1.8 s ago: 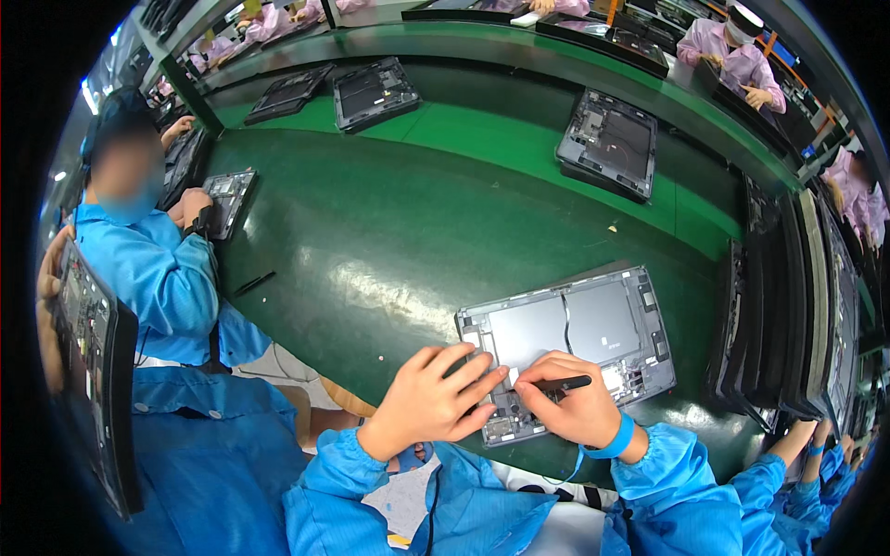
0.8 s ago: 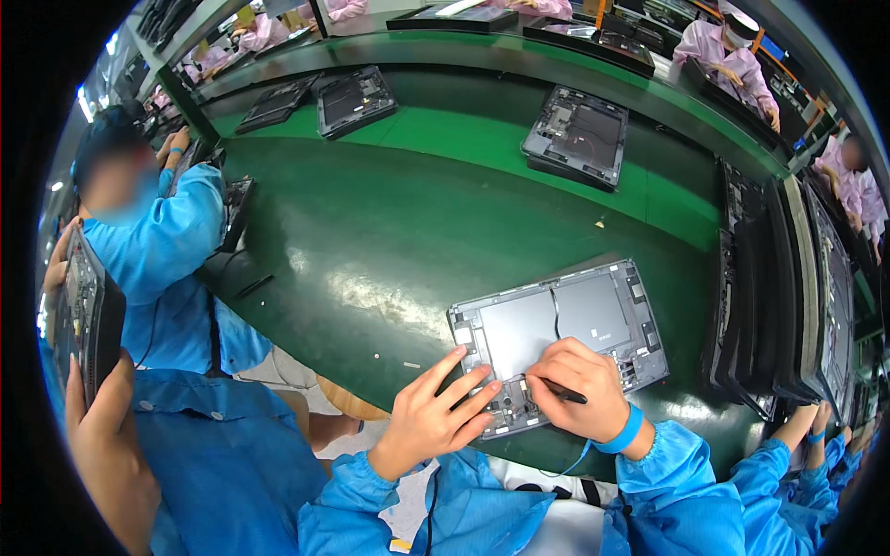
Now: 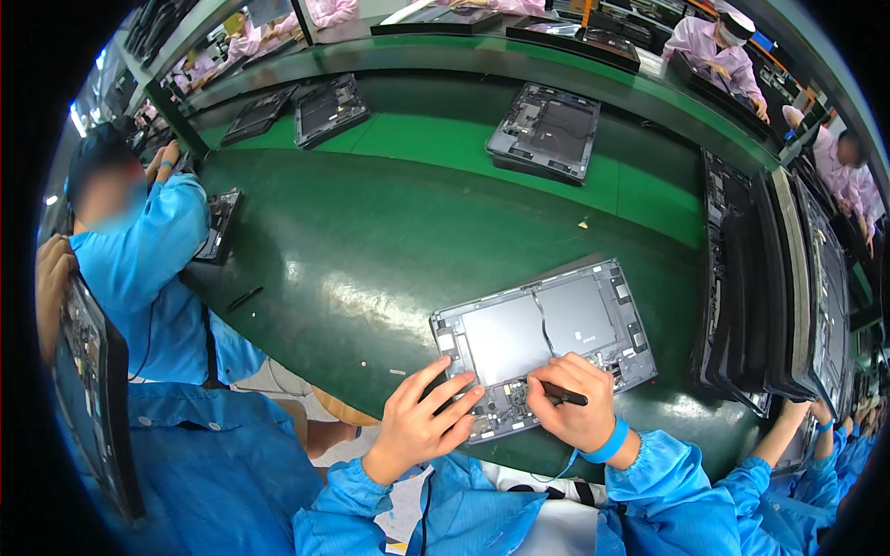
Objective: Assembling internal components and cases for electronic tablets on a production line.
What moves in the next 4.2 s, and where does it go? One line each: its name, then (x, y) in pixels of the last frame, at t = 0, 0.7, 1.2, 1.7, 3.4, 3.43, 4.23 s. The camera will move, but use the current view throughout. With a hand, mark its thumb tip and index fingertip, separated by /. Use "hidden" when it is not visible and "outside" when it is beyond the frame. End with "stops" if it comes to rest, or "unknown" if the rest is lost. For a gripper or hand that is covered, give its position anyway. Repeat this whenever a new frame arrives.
black tweezers: (562, 393) (589, 363) (591, 338) (587, 337) (649, 330) (648, 333) (527, 410)
open gray tablet chassis: (544, 345) (516, 224) (454, 108) (411, 93) stops
open gray tablet chassis: (545, 131) (545, 131) (545, 131) (544, 128) (545, 337) (551, 333) (555, 330)
left hand: (466, 415)/(479, 394) (438, 220)/(432, 211) (407, 110)/(396, 107) (524, 143)/(490, 136) (522, 407)/(505, 367) (519, 403)/(502, 367) (500, 384)/(501, 377)
right hand: (533, 382)/(535, 382) (567, 343)/(568, 341) (570, 327)/(568, 330) (567, 325)/(565, 328) (624, 313)/(623, 312) (618, 316)/(620, 313) (525, 405)/(519, 387)

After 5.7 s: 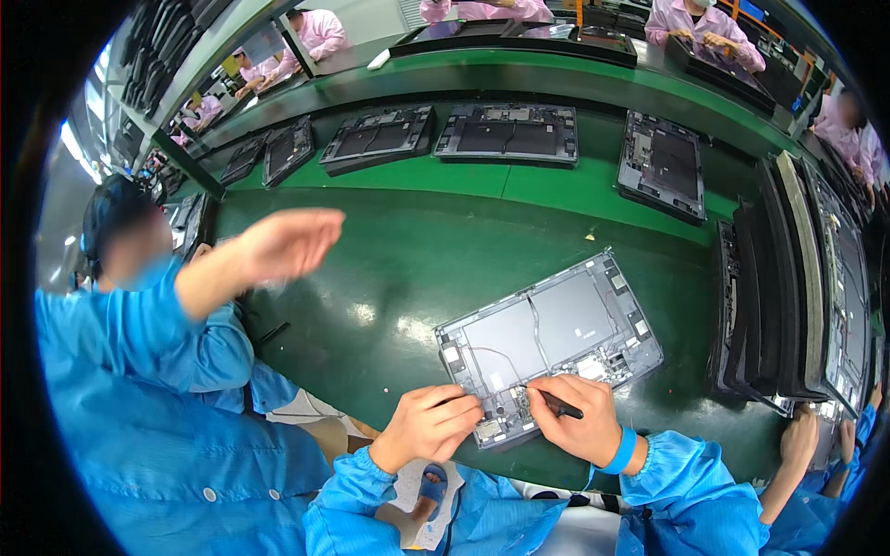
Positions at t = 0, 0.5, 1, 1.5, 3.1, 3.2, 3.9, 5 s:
black tweezers: (558, 403) (499, 372) (516, 362) (511, 340) (514, 362) (515, 365) (545, 374) (537, 392)
left hand: (466, 426)/(479, 412) (456, 393)/(458, 371) (454, 380)/(461, 360) (457, 372)/(463, 360) (460, 373)/(465, 357) (460, 374)/(467, 356) (477, 401)/(489, 370) (476, 403)/(490, 377)
right hand: (534, 394)/(535, 388) (486, 356)/(480, 339) (502, 348)/(493, 330) (490, 333)/(478, 312) (491, 367)/(492, 361) (492, 370)/(493, 364) (514, 375)/(512, 370) (508, 391)/(504, 383)

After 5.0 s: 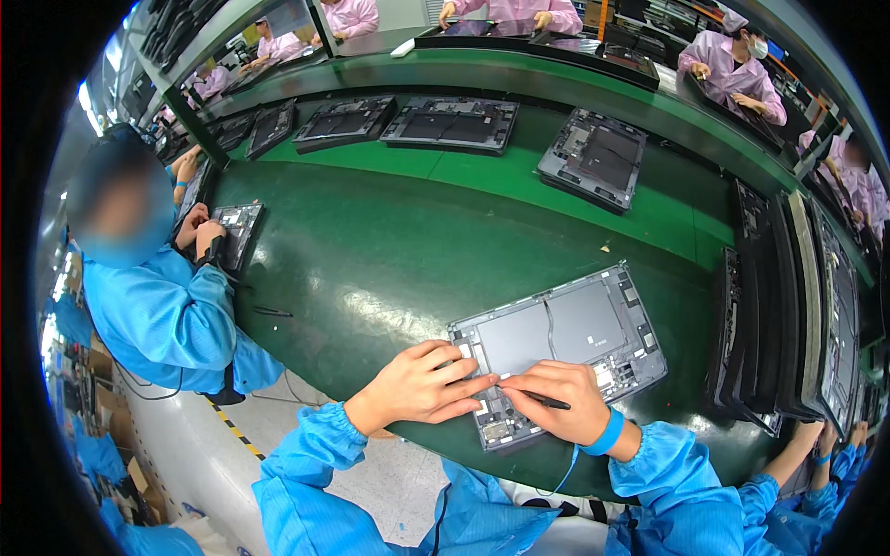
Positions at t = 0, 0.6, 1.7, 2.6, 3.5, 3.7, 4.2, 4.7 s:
black tweezers: (542, 399) (555, 402) hidden (581, 406) (581, 396) (587, 398) (668, 272) (638, 269)
open gray tablet chassis: (558, 352) (558, 352) (562, 351) (648, 186) stops
open gray tablet chassis: (594, 157) (594, 157) (594, 157) (594, 157) (487, 153) (458, 258) (535, 354) (535, 362)
left hand: (475, 406)/(493, 381) (478, 430)/(499, 402) (537, 350)/(523, 336) (597, 150)/(580, 140) (455, 165)/(427, 146) (414, 288)/(392, 266) (544, 465)/(560, 444) (468, 396)/(438, 355)
right hand: (512, 396)/(509, 388) (528, 398)/(526, 393) (579, 392)/(575, 391) (558, 400)/(554, 396) (559, 388)/(554, 386) (562, 388)/(557, 384) (663, 245)/(651, 233) (618, 255)/(594, 261)

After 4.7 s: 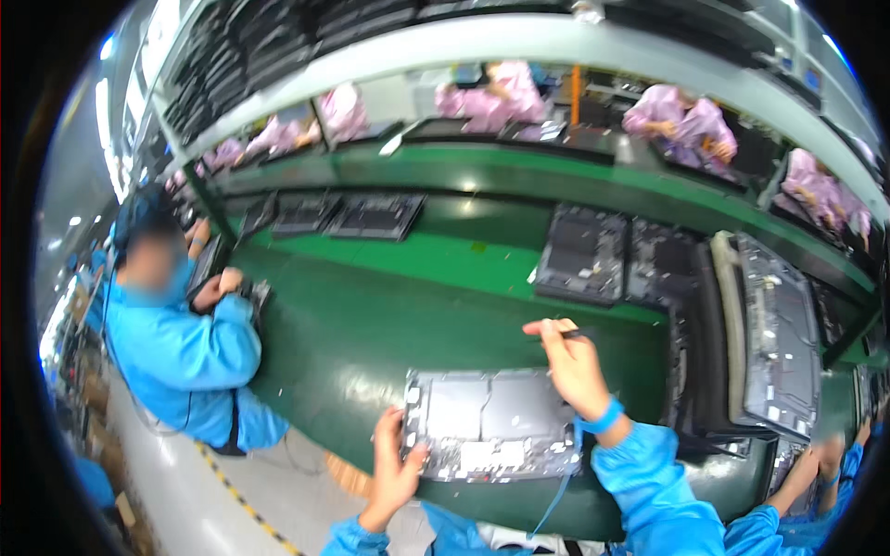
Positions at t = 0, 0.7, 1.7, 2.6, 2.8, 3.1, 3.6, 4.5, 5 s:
black tweezers: (573, 334) (537, 481) (542, 474) (495, 443) (493, 438) (501, 441) (501, 411) (500, 414) (513, 458)
open gray tablet chassis: (492, 424) (524, 427) stops
left hand: (431, 452)/(405, 417) (484, 476)/(479, 467) (469, 475)/(474, 465) (452, 493)/(461, 484) (443, 465)/(444, 448) (445, 458)/(444, 444) (445, 454)/(444, 443) (446, 451)/(448, 442) (453, 454)/(454, 440)
right hand: (550, 324)/(535, 332) (508, 476)/(505, 466) (517, 467)/(516, 461) (478, 424)/(472, 410) (481, 428)/(468, 411) (489, 433)/(474, 414) (469, 415)/(458, 400) (475, 426)/(476, 419) (485, 451)/(482, 442)

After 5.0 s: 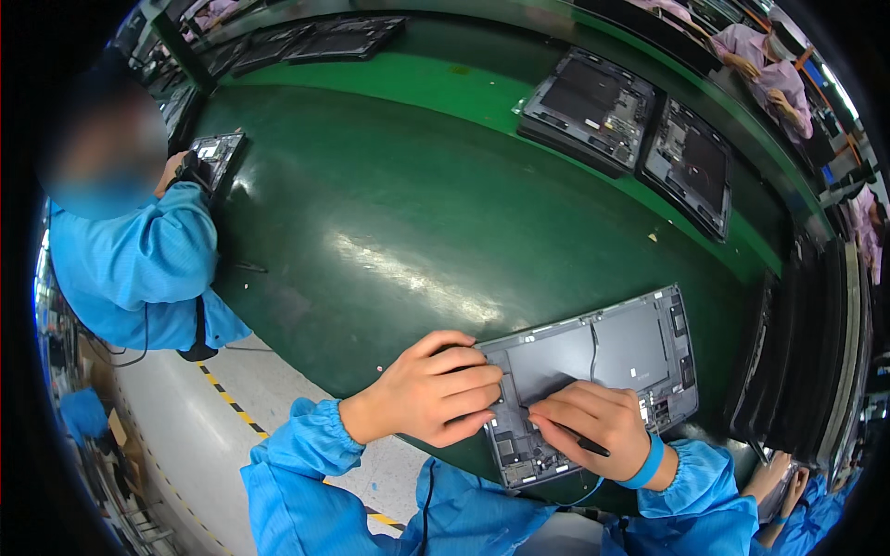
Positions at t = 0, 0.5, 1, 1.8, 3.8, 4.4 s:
black tweezers: (581, 439) (602, 425) (591, 423) (602, 446) hidden hidden
open gray tablet chassis: (587, 385) (587, 385) (587, 385) (587, 385) (775, 383) (842, 266)
open gray tablet chassis: (688, 164) (688, 164) (688, 164) (688, 164) (688, 164) (667, 132)
left hand: (487, 413)/(492, 396) (500, 444)/(516, 408) (499, 435)/(523, 408) (520, 435)/(543, 410) (664, 327)/(640, 314) (677, 138)/(665, 115)
right hand: (538, 420)/(539, 411) (550, 419)/(555, 410) (548, 423)/(551, 420) (562, 433)/(566, 427) (630, 464)/(635, 462) (619, 453)/(624, 448)

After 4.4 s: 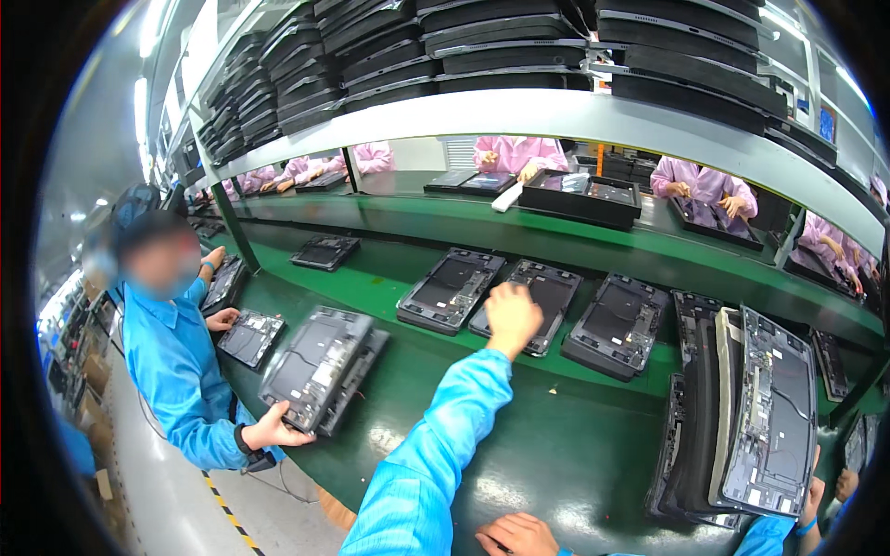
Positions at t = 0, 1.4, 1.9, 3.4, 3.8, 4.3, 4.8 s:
black tweezers: hidden (546, 522) (590, 492) (493, 555) outside stops
open gray tablet chassis: (531, 304) (498, 358) (498, 478) (510, 490) stops
left hand: (532, 306)/(520, 293) (487, 363)/(462, 324) outside/(541, 528) (467, 526)/(469, 519) (468, 515)/(466, 504) (438, 550)/(440, 532) outside/(444, 531)
right hand: (479, 539)/(487, 537) (513, 512)/(511, 509) (561, 488)/(558, 492) (491, 540)/(484, 524) stops

